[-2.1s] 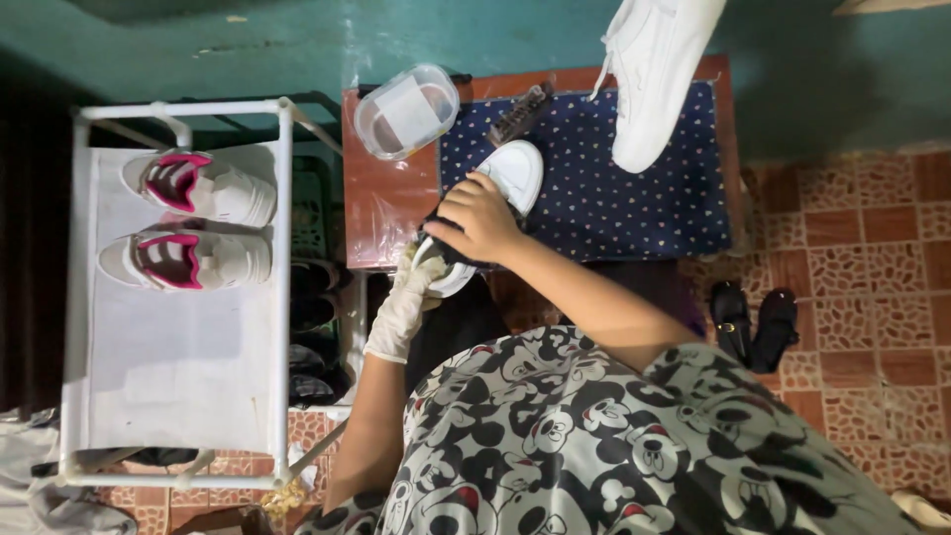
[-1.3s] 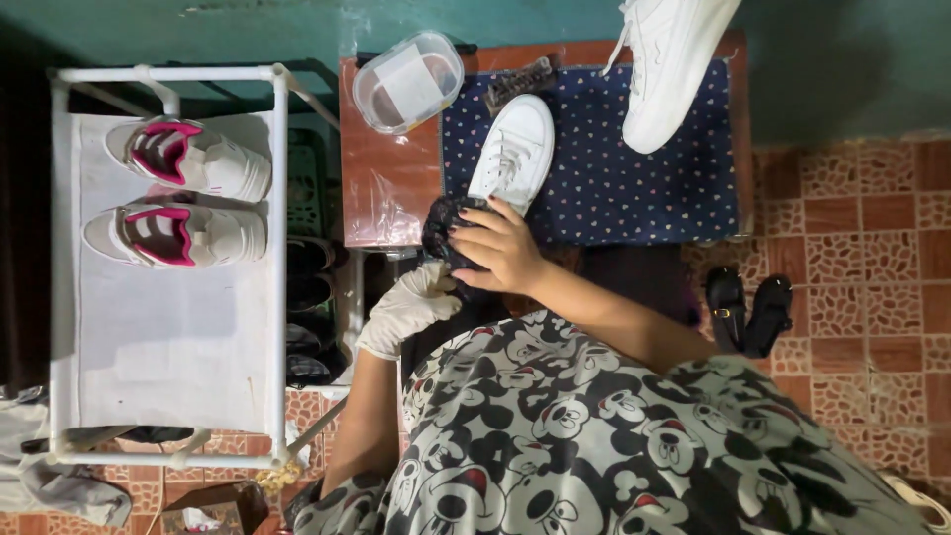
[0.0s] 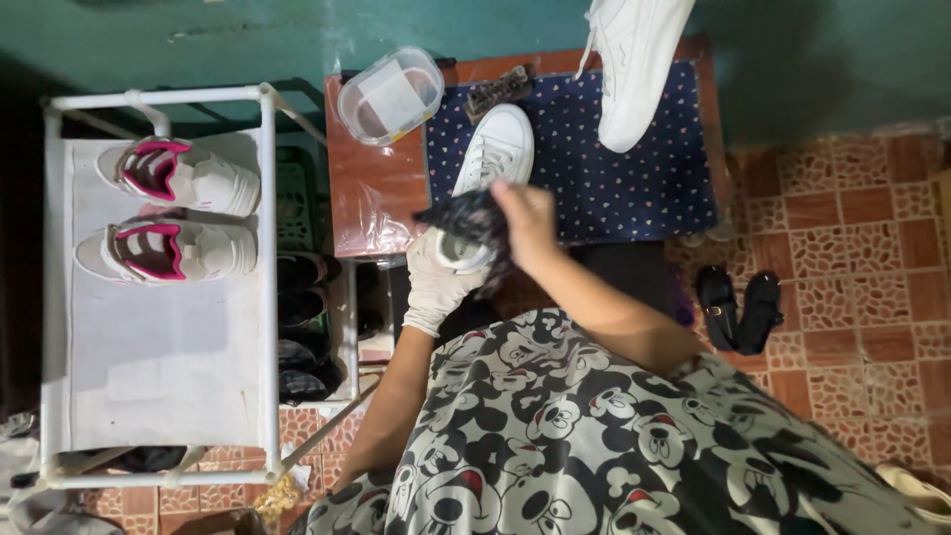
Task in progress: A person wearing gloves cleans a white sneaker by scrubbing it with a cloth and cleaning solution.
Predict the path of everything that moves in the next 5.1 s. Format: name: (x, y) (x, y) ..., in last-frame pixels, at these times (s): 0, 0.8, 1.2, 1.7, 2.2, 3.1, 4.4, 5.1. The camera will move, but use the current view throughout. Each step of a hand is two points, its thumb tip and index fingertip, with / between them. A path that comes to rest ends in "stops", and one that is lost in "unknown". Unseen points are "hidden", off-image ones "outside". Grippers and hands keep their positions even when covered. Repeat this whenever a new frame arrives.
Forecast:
white lace-up sneaker: (484, 184) (485, 191) (483, 194) (490, 194) (495, 192) (476, 182) (479, 170) (464, 178)
dark patterned cloth: (473, 223) (507, 183) (510, 137) (541, 154) (546, 157) (523, 164) (449, 212) (509, 104)
left hand: (495, 263)/(462, 230) (490, 267)/(456, 213) (491, 268)/(453, 212) (488, 266)/(456, 211) (488, 266)/(454, 211) (479, 229)/(454, 210) (437, 230)/(432, 224) (424, 237)/(419, 208)
right hand: (487, 181)/(494, 213) (522, 202)/(532, 209) (499, 170)/(503, 153) (544, 170)/(534, 157) (559, 177)/(540, 164) (536, 178)/(531, 161) (437, 268)/(426, 227) (511, 115)/(501, 90)

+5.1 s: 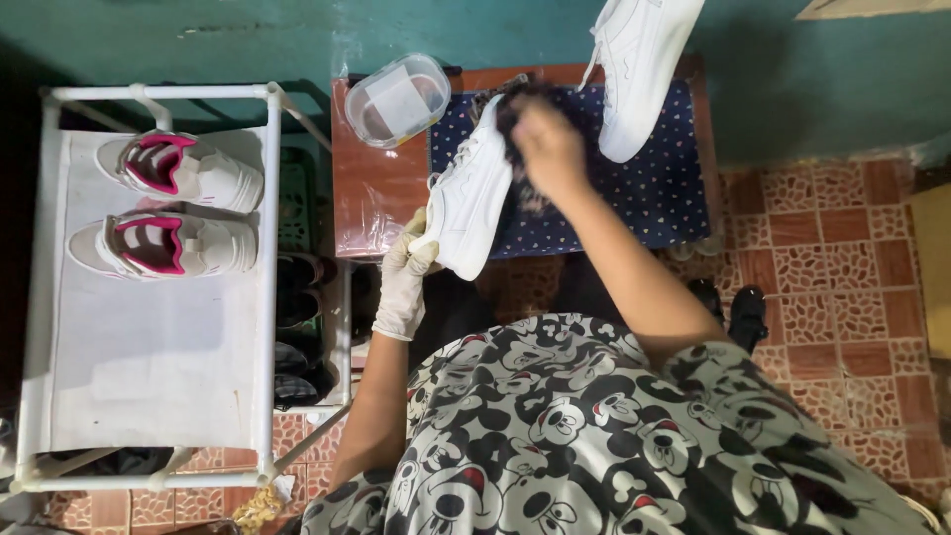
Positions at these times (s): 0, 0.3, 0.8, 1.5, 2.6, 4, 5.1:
white lace-up sneaker: (473, 189) (473, 177) (484, 172) (503, 205) (509, 198) (480, 214) (474, 217)
dark patterned cloth: (519, 119) (475, 213) (597, 225) (515, 157) (519, 211) (494, 122) (530, 122)
small brown scrub brush: (498, 92) (498, 92) (498, 92) (498, 92) (465, 150) (396, 189) (396, 189)
left hand: (432, 246)/(427, 217) (435, 242)/(428, 226) (471, 251)/(469, 235) (513, 294)/(454, 227) (454, 185)/(418, 120) (459, 272)/(430, 209) (435, 268)/(421, 216)
right hand: (520, 130)/(511, 106) (464, 255)/(451, 244) (608, 203)/(605, 177) (509, 178)/(507, 155) (511, 240)/(502, 218) (498, 104)/(490, 110) (536, 96)/(527, 110)

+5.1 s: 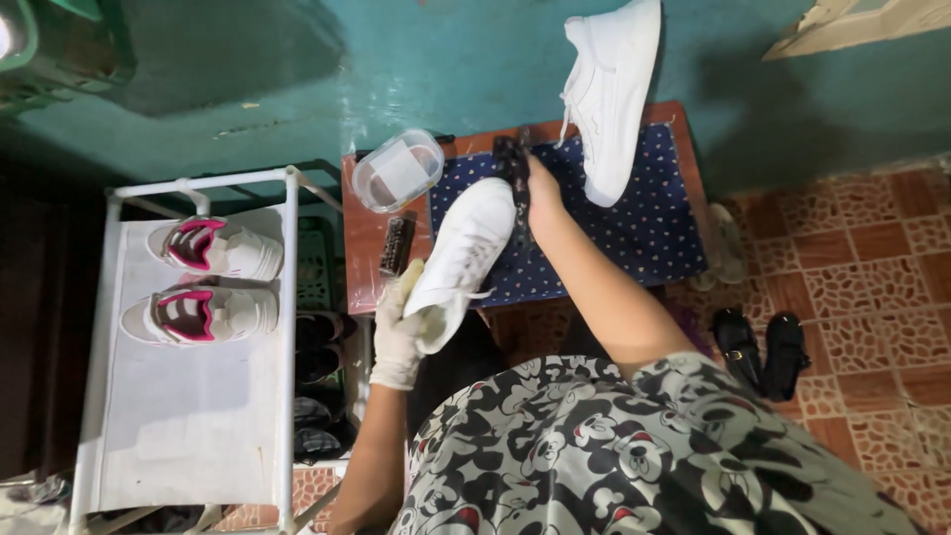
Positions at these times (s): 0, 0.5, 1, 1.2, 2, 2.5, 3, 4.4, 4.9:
white lace-up sneaker: (465, 262) (478, 279) (466, 220) (481, 219) (490, 232) (488, 232) (498, 230) (497, 218) (494, 222)
dark patterned cloth: (513, 171) (507, 188) (519, 295) (589, 252) (536, 216) (513, 215) (482, 224) (465, 247) (516, 247)
left hand: (432, 311)/(417, 265) (451, 326)/(449, 310) (470, 300)/(460, 260) (494, 277)/(470, 234) (491, 262)/(487, 243) (478, 255)/(482, 245) (482, 265)/(490, 261) (530, 320)/(476, 245) (530, 317)/(475, 241)
right hand: (514, 149)/(510, 161) (501, 148)/(494, 166) (522, 283)/(514, 276) (613, 221)/(602, 225) (532, 187)/(528, 179) (513, 203)/(524, 197) (490, 249)/(468, 226) (476, 276)/(471, 262) (536, 220)/(517, 226)

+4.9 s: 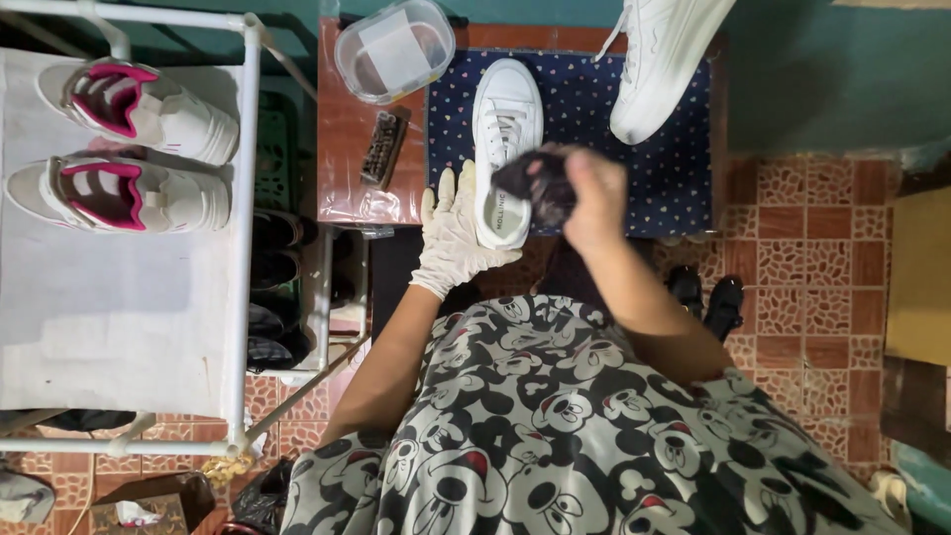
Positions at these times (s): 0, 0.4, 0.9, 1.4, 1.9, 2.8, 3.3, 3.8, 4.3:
white lace-up sneaker: (505, 149) (508, 137) (509, 134) (510, 134) (510, 140) (514, 132) (514, 117) stops
dark patterned cloth: (538, 184) (491, 208) (582, 159) (506, 189) (532, 132) (535, 185) (592, 167) (493, 155) (495, 131)
left hand: (527, 262)/(478, 166) (510, 241)/(477, 175) (518, 232)/(468, 159) (518, 233)/(470, 160) (519, 235)/(473, 161) (520, 233)/(473, 160) (513, 210)/(476, 144) (514, 207)/(481, 158) (519, 216)/(495, 172)
right hand: (569, 157)/(542, 159) (480, 230)/(496, 212) (641, 125)/(606, 116) (524, 153)/(515, 191) (537, 141)/(544, 113) (543, 188)/(541, 180) (623, 146)/(594, 134) (494, 140)/(504, 178) (479, 163)/(481, 147)

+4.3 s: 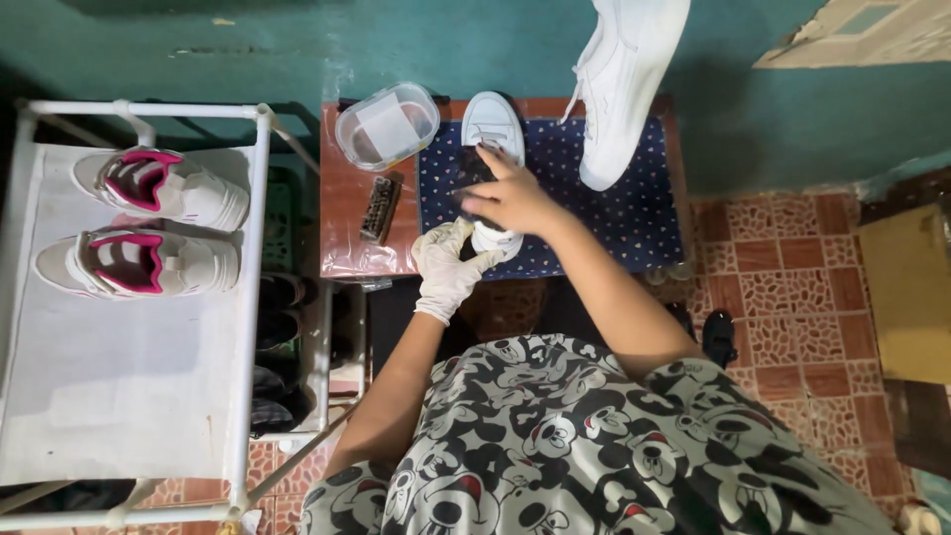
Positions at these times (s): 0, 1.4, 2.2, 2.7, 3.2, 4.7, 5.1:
dark patterned cloth: (475, 181) (500, 158) (475, 203) (515, 113) (485, 178) (481, 160) (481, 169)
left hand: (504, 256)/(480, 218) (522, 253)/(473, 184) (523, 258)/(494, 203) (515, 250)/(472, 195) (523, 253)/(492, 191) (526, 249)/(509, 210) (523, 244)/(498, 205)
right hand: (463, 208)/(465, 196) (511, 175)/(505, 161) (502, 189)/(478, 183) (541, 151)/(530, 91) (506, 179)/(499, 163) (498, 178)/(492, 126) (506, 176)/(484, 169)

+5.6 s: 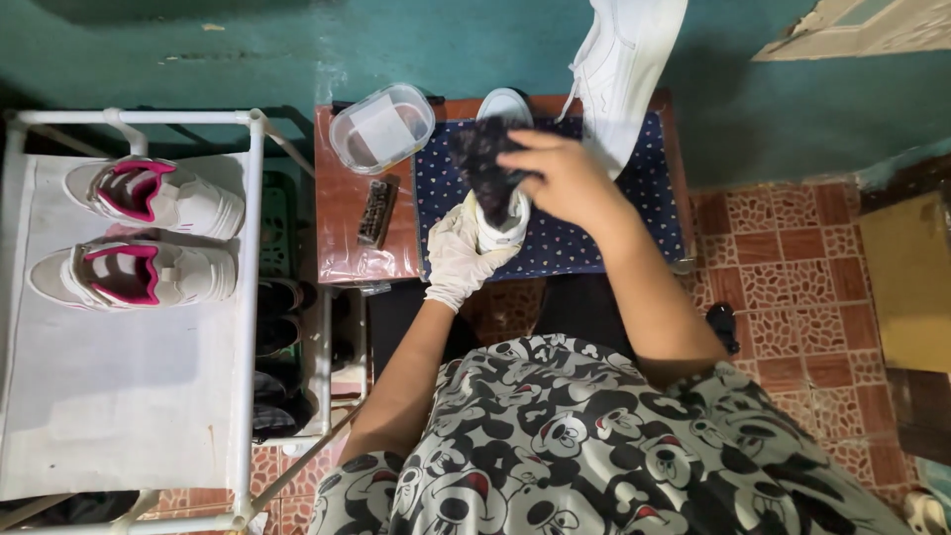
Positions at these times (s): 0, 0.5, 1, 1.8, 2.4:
dark patterned cloth: (484, 163) (490, 186) (481, 180) (491, 196) (482, 233)
right hand: (527, 182)/(500, 164) (534, 183)/(496, 176) (501, 181)/(480, 176) (522, 204)/(499, 192) (479, 208)/(486, 226)

